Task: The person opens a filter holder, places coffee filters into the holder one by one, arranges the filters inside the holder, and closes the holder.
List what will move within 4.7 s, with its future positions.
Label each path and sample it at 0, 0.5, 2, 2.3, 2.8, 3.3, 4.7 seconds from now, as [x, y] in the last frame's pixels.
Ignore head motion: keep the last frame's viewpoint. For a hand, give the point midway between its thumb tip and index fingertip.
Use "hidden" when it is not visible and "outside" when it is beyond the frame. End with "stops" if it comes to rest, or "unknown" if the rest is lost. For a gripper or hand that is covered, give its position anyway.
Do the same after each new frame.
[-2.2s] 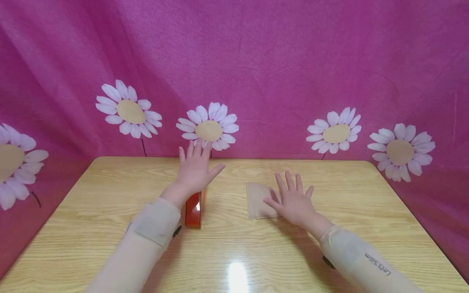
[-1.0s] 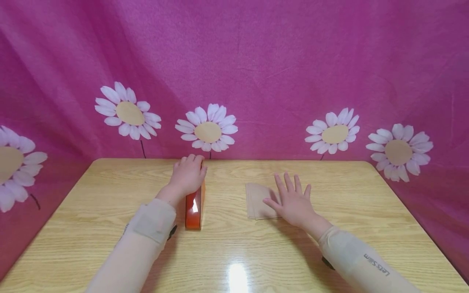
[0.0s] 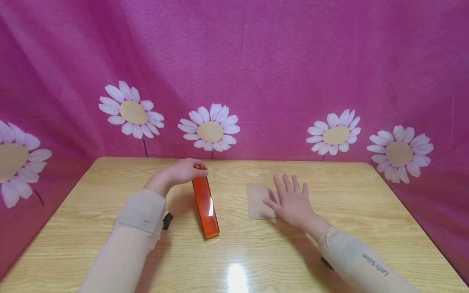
left hand: [212, 171] [208, 176] [207, 181] [207, 181] [199, 181] [210, 200] [206, 202]
right hand: [271, 186] [270, 188] [229, 196] [223, 203] [224, 203] [223, 204] [198, 188]

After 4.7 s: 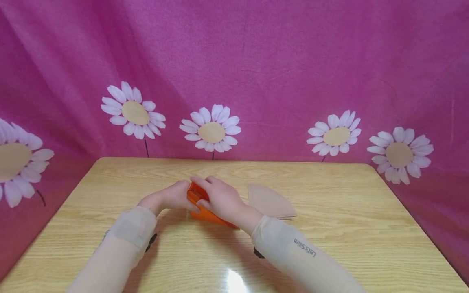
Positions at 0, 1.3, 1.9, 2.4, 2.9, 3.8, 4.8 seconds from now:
left hand: [207, 202] [207, 202] [207, 202] [206, 203] [205, 202] [201, 202] [197, 202]
right hand: [199, 188] [221, 182] [229, 182] [238, 184] [247, 187] [251, 192] [256, 194]

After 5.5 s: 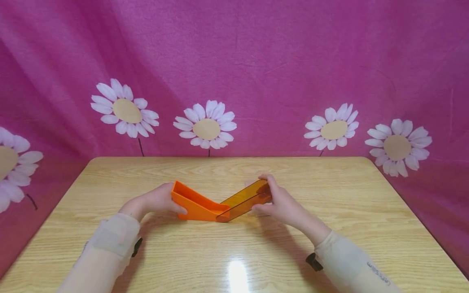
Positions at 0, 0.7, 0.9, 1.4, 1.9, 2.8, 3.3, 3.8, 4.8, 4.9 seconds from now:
brown paper coffee filter: [259, 207] [259, 207] [259, 207] [259, 207] [259, 207] [265, 196] [266, 190] [270, 189] [263, 178] [262, 176]
right hand: [258, 191] [275, 194] [275, 196] [275, 195] [275, 197] [280, 186] [278, 183] [281, 181] [279, 171] [278, 170]

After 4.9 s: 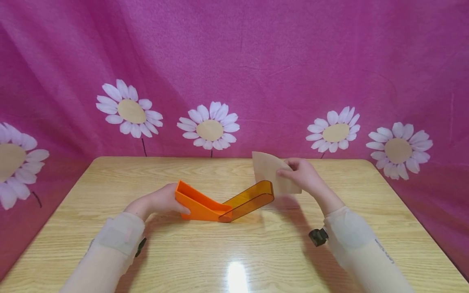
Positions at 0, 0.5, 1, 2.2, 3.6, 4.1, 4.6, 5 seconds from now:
brown paper coffee filter: [274, 175] [265, 165] [256, 162] [223, 171] [211, 190] [207, 195] stops
right hand: [281, 171] [274, 163] [267, 161] [236, 169] [225, 188] [222, 193] [221, 197] [219, 198]

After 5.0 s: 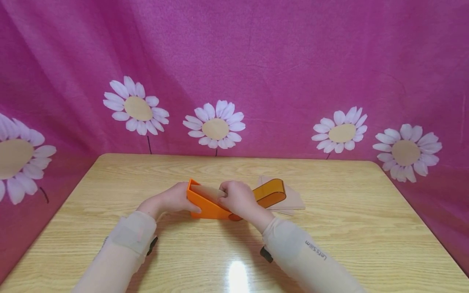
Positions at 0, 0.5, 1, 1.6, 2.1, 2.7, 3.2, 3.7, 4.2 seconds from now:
brown paper coffee filter: [283, 196] [283, 196] [283, 196] [283, 196] [279, 196] [277, 193] [277, 192] [278, 192] [283, 183]
right hand: [224, 197] [225, 196] [241, 168] [285, 171] [287, 184] [289, 187] [289, 187] [287, 182] [295, 178]

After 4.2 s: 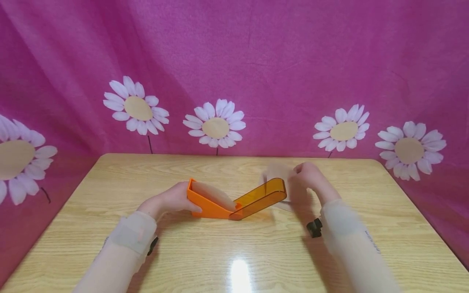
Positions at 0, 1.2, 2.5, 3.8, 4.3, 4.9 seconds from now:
brown paper coffee filter: [283, 183] [278, 157] [235, 165] [218, 188] [215, 193] [211, 195]
right hand: [296, 177] [289, 155] [248, 163] [230, 184] [228, 190] [225, 194]

